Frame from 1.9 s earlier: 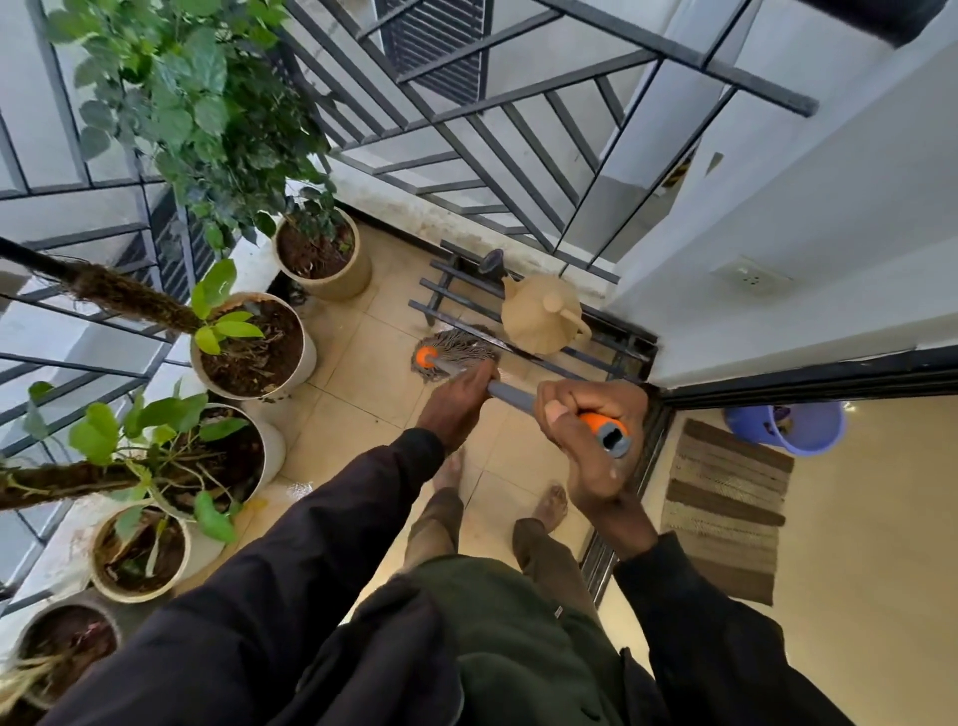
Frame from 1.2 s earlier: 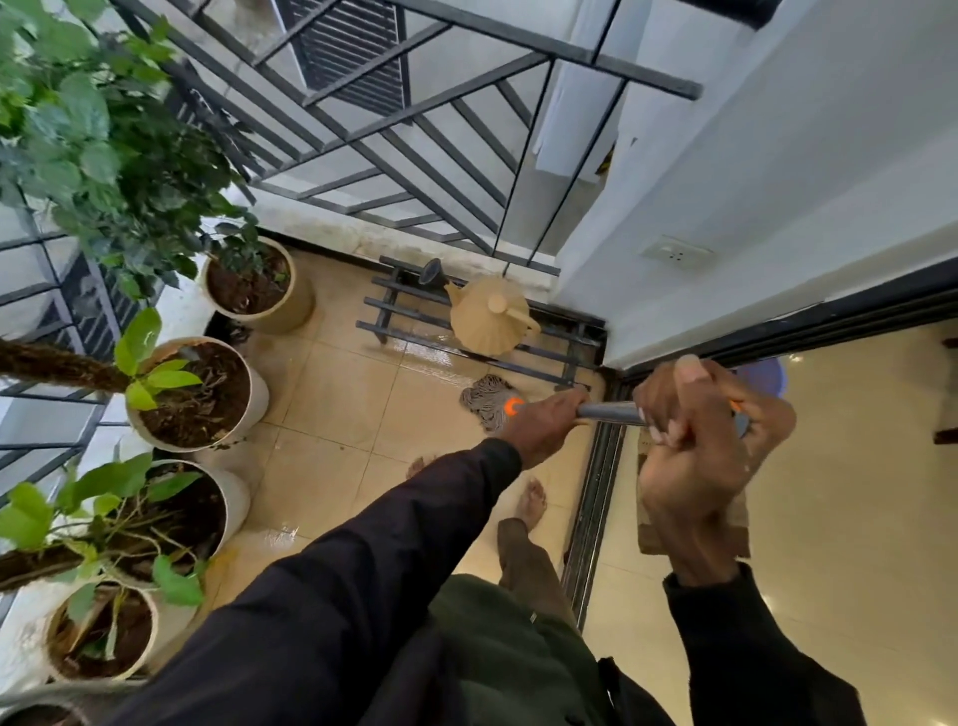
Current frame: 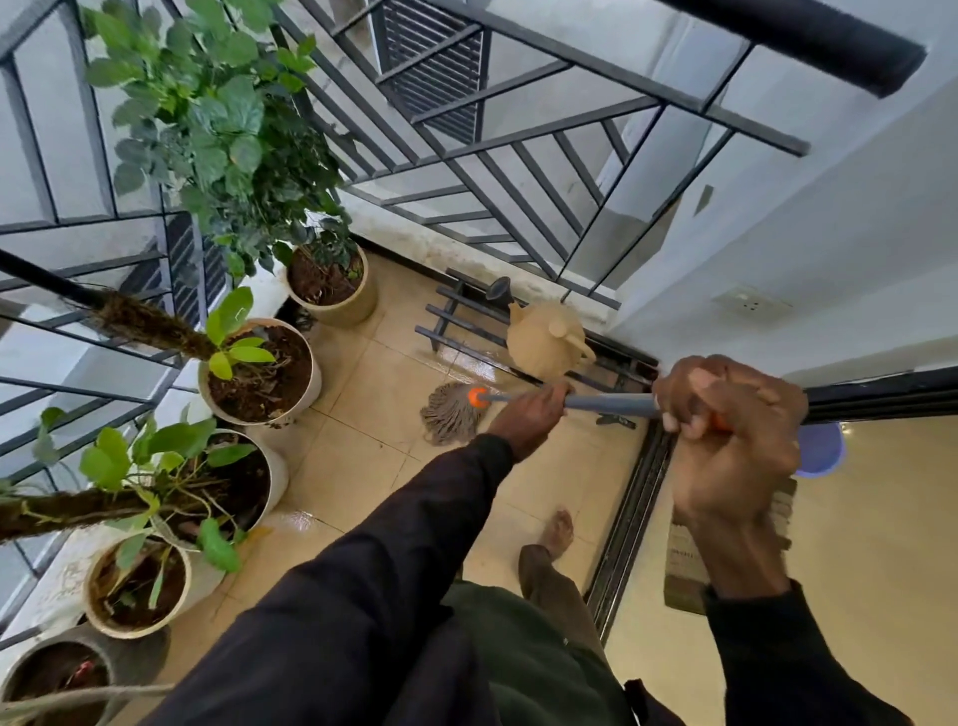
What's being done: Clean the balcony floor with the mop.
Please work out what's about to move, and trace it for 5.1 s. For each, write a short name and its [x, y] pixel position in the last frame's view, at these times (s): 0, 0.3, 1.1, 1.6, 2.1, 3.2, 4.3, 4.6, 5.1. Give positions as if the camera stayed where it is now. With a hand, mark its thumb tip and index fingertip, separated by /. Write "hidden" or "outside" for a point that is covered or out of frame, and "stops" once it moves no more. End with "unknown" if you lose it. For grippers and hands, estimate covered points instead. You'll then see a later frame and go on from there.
string mop with grey and orange handle: [578, 401] [523, 372] [442, 355] [397, 289] [421, 243] [403, 66] [383, 163] [389, 97] [384, 95]
left hand: [554, 408]/[562, 398] [500, 373]/[514, 360] [433, 376]/[443, 359] [403, 327]/[409, 302] [421, 306]/[426, 281] [400, 156]/[412, 134] [397, 233]/[397, 225] [396, 168]/[405, 156] [409, 158]/[402, 149]
right hand: [693, 373]/[696, 428] [587, 348]/[597, 404] [470, 292]/[486, 324] [379, 201]/[415, 245] [394, 92]/[436, 100] outside outside outside outside

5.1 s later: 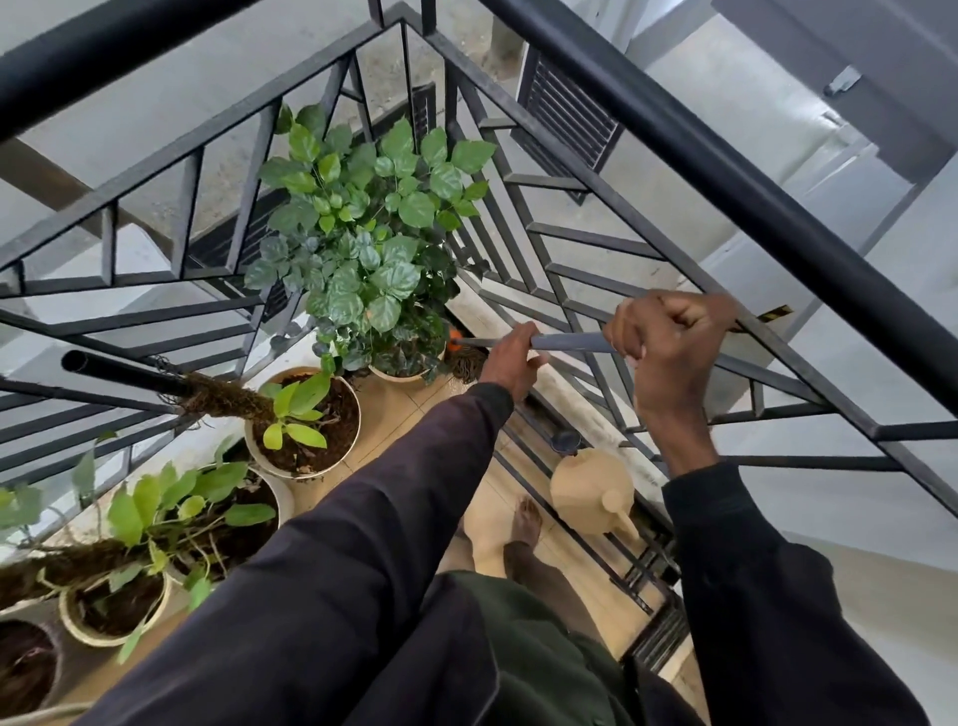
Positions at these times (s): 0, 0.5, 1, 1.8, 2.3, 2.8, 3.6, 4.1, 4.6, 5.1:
string mop with grey and orange handle: [546, 341] [535, 395] [535, 387] [542, 344] [504, 427] [551, 344] [536, 320] [505, 383] [508, 387] [554, 339]
left hand: [538, 359]/[534, 346] [530, 401]/[519, 400] [531, 393]/[521, 389] [535, 352]/[528, 350] [497, 439]/[485, 430] [537, 353]/[536, 349] [534, 330]/[527, 326] [501, 389]/[491, 385] [504, 396]/[491, 387] [544, 347]/[540, 348]
right hand: [621, 301]/[632, 338] [618, 304]/[647, 339] [626, 312]/[648, 350] [607, 281]/[618, 325] [585, 339]/[600, 368] [612, 279]/[625, 315] [589, 239]/[597, 277] [548, 288]/[575, 313] [570, 285]/[592, 324] [622, 274]/[629, 309]

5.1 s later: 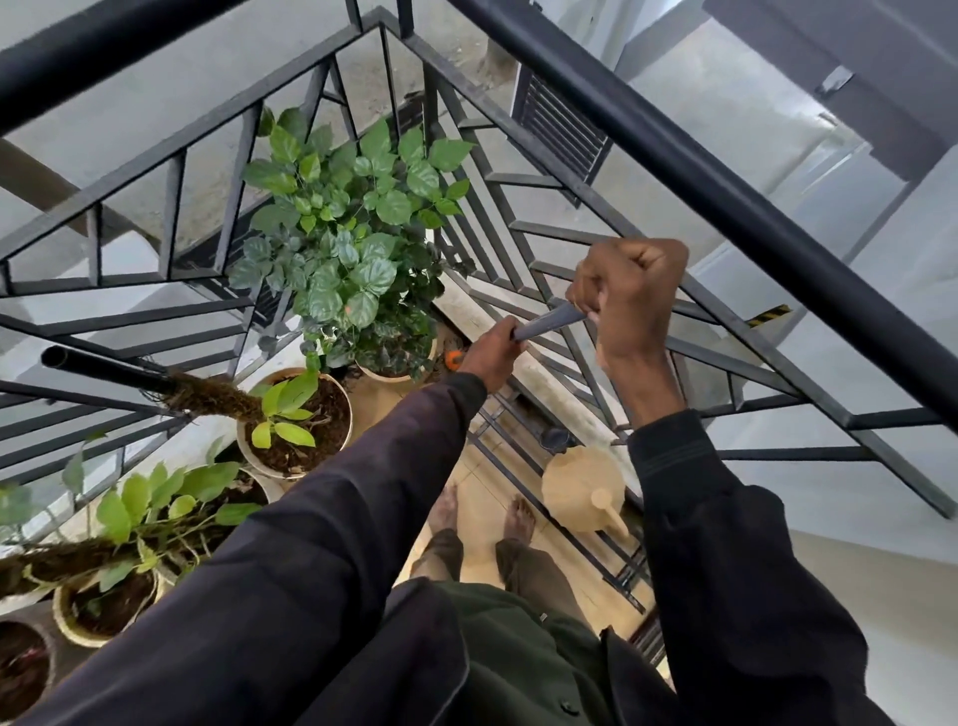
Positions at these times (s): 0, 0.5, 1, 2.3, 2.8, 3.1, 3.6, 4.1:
string mop with grey and orange handle: [525, 331] [504, 348] [498, 378] [513, 319] [446, 422] [505, 354] [525, 330] [401, 422]
left hand: [522, 342]/[518, 343] [499, 364]/[489, 361] [490, 402]/[484, 388] [519, 335]/[507, 334] [449, 438]/[438, 438] [509, 370]/[502, 366] [531, 349]/[523, 346] [421, 426]/[411, 420]
right hand: [580, 263]/[585, 297] [546, 245]/[561, 272] [564, 276]/[583, 301] [573, 195]/[583, 222] [499, 314]/[509, 335] [571, 234]/[584, 264] [566, 205]/[581, 235] [421, 320]/[440, 348]

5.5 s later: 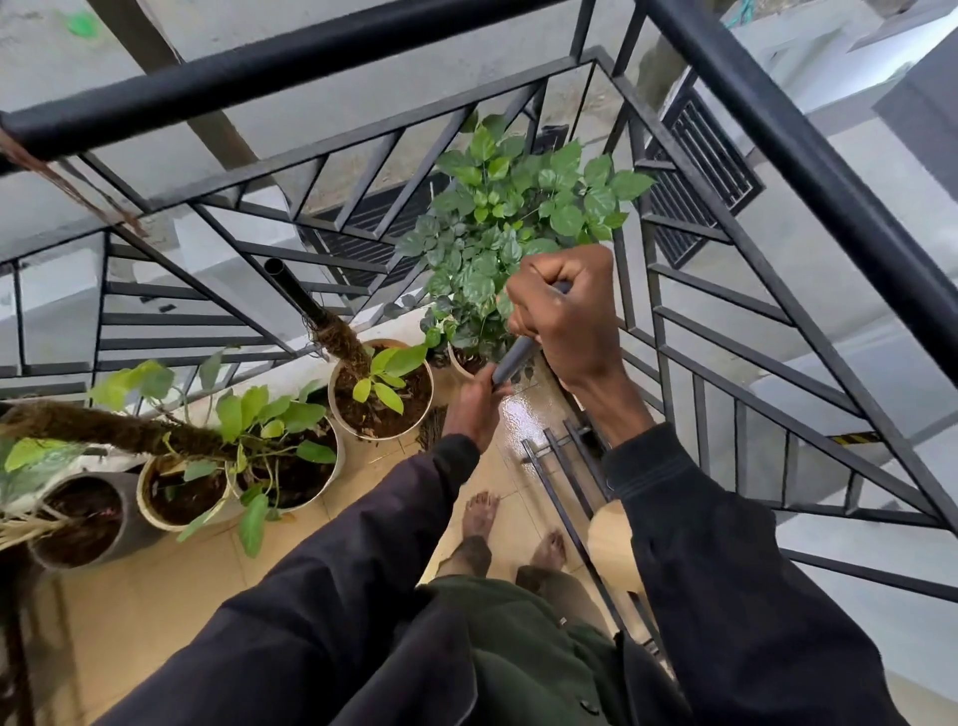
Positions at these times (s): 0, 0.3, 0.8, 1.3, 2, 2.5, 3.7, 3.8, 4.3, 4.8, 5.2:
string mop with grey and orange handle: [504, 371] [495, 361] [504, 398] [503, 447] [497, 338] [537, 423] [232, 558] [200, 553] [180, 510] [209, 542] [245, 583]
left hand: [508, 388]/[501, 382] [495, 377]/[492, 368] [504, 407]/[496, 403] [497, 455]/[490, 442] [495, 350]/[492, 346] [530, 432]/[524, 424] [285, 523]/[298, 504] [267, 522]/[277, 502] [236, 489]/[249, 478] [272, 513]/[276, 504] [294, 563]/[301, 555]
right hand: [508, 288]/[527, 323] [511, 312]/[526, 343] [520, 329]/[551, 352] [531, 347]/[559, 380] [510, 275]/[533, 310] [548, 311]/[582, 340] [37, 569]/[72, 608] outside/[34, 597] [42, 503]/[57, 542] [38, 503]/[81, 540] [66, 531]/[102, 560]

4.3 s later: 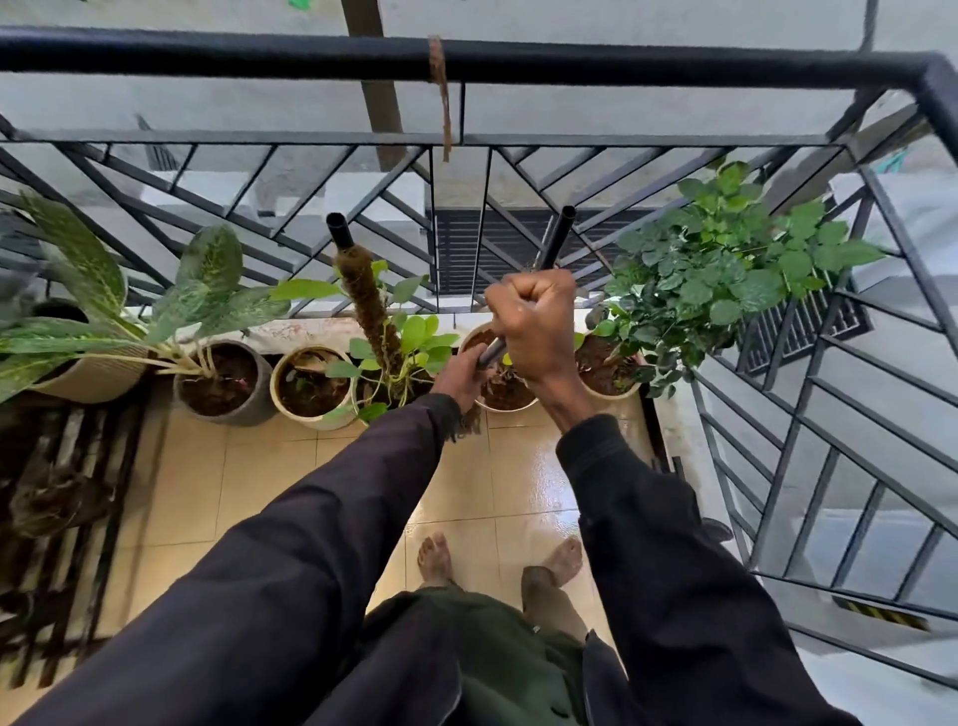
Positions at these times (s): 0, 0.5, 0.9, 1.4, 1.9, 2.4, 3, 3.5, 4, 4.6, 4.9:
string mop with grey and orange handle: [488, 356] [503, 388] [531, 427] [521, 391] [481, 433] [482, 456] [364, 462] [162, 411] [173, 369] [167, 394] [121, 444]
left hand: [485, 369]/[488, 367] [505, 399]/[501, 397] [515, 444]/[518, 442] [506, 398]/[511, 395] [481, 438]/[482, 434] [483, 453]/[487, 450] [392, 457]/[390, 445] [235, 421]/[242, 412] [241, 385]/[244, 376] [243, 407]/[237, 407] [200, 448]/[203, 449]
right hand: [491, 293]/[495, 322] [501, 289]/[518, 326] [533, 310]/[544, 341] [537, 334]/[545, 364] [459, 359]/[490, 396] [406, 355]/[438, 399] [249, 411]/[294, 436] outside [35, 288]/[73, 326] [46, 287]/[67, 325] outside

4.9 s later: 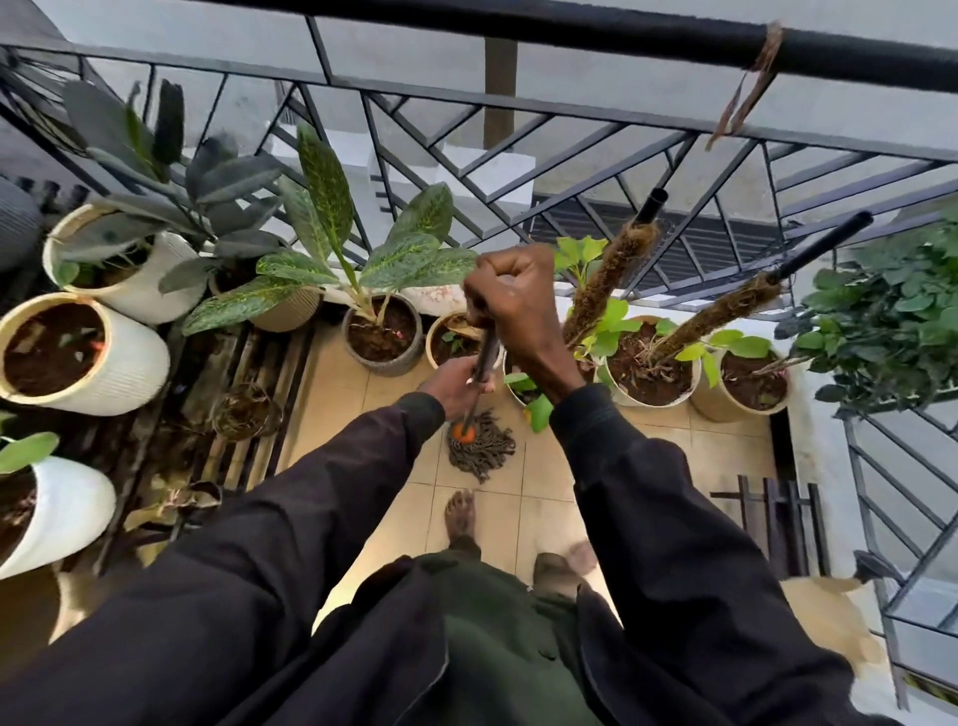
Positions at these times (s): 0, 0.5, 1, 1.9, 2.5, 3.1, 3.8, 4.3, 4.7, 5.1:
string mop with grey and orange handle: [481, 371] [438, 354] [461, 397] [330, 283] [345, 257] [303, 296] [206, 240] [224, 252] [244, 302] [261, 278]
left hand: [487, 387]/[486, 388] [446, 366]/[448, 360] [465, 411]/[473, 406] [376, 318]/[380, 309] [379, 289]/[385, 288] [344, 329]/[347, 325] [256, 274]/[267, 263] [267, 282]/[275, 275] [286, 331]/[288, 322] [292, 307]/[298, 302]
right hand: [465, 277]/[476, 310] [416, 267]/[429, 303] [434, 319]/[456, 358] [248, 147]/[263, 169] [306, 125]/[304, 156] [278, 164]/[269, 186] [107, 137]/[150, 187] [150, 160]/[168, 194] [194, 189]/[193, 204] [234, 161]/[226, 177]

